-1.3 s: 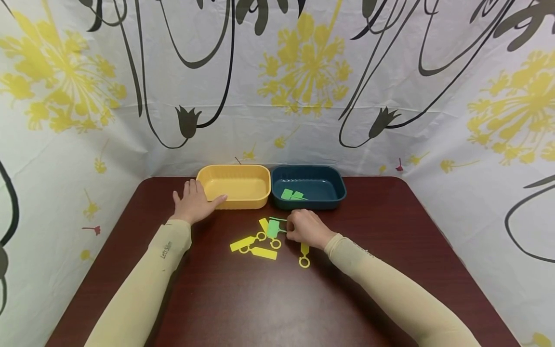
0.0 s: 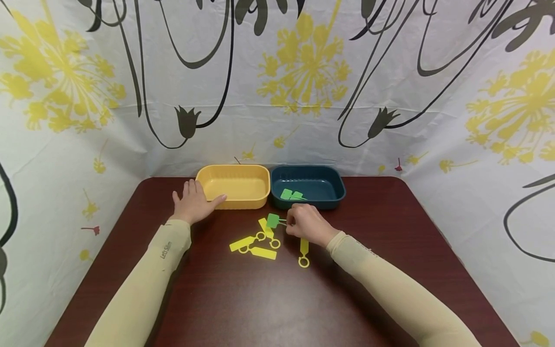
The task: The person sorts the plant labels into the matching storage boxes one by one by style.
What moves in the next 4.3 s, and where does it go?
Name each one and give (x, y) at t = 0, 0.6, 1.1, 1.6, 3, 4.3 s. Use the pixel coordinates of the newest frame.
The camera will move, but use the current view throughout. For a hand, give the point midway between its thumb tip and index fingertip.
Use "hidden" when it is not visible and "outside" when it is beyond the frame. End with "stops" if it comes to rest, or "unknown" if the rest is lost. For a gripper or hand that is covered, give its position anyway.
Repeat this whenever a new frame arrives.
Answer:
green T-shaped plant label: (275, 222) (274, 218) (275, 212) (276, 205) (281, 185) (289, 177)
right hand: (292, 226) (292, 223) (294, 217) (294, 212) (300, 193) (306, 185)

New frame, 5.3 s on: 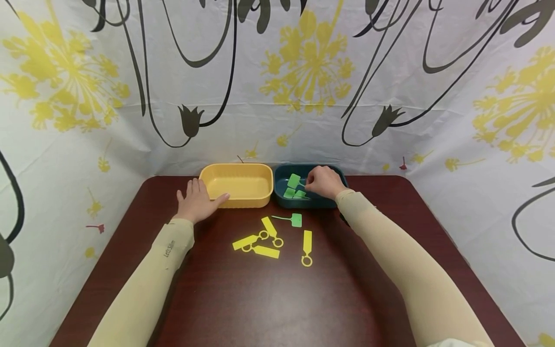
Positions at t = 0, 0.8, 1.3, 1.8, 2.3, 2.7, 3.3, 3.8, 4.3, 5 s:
green T-shaped plant label: (296, 182) (297, 190) stops
right hand: (311, 188) (312, 193) (313, 192) (313, 190) (312, 187) (310, 186) (304, 187) (299, 193) (293, 205) (288, 216)

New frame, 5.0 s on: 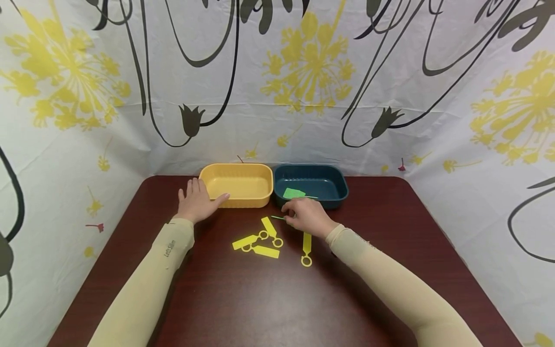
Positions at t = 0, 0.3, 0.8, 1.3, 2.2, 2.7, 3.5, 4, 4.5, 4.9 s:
green T-shaped plant label: (282, 218) (282, 218) (284, 218) (278, 216) hidden hidden (288, 215) (288, 209) (289, 204) (289, 200)
right hand: (288, 215) (288, 218) (284, 221) (278, 220) (279, 219) (281, 217) (282, 205) (284, 198) (287, 193) (290, 188)

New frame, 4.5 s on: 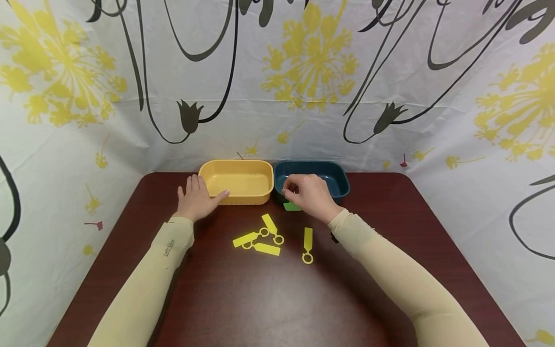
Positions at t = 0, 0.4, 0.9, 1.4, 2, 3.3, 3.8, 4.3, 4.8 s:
green T-shaped plant label: (291, 205) (291, 200) (292, 194) (296, 184) (299, 181) (303, 189) stops
right hand: (289, 191) (292, 186) (296, 178) (303, 171) (308, 167) (315, 172) (315, 172) (315, 171) (312, 177)

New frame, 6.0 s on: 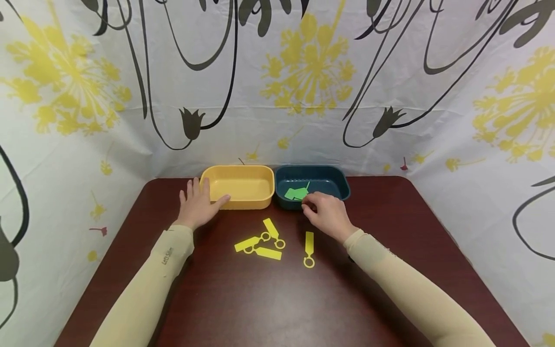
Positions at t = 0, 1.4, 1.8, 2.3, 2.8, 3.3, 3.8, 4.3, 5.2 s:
right hand: (308, 206) (341, 186) stops

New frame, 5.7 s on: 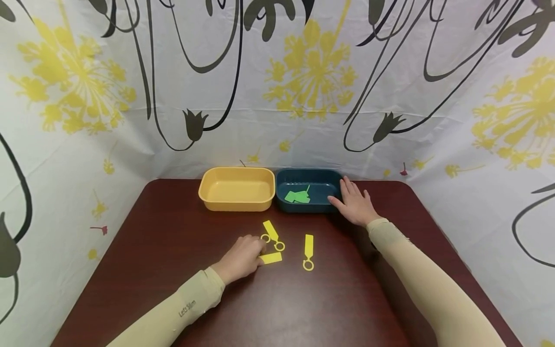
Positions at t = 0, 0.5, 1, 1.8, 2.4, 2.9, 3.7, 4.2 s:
yellow plant label with ring: (266, 259) (266, 260) (264, 241) (248, 208) (240, 193) (238, 184) (241, 183) (239, 187)
left hand: (269, 259) (269, 259) (267, 240) (249, 210) (241, 195) (241, 185) (237, 182) (233, 185)

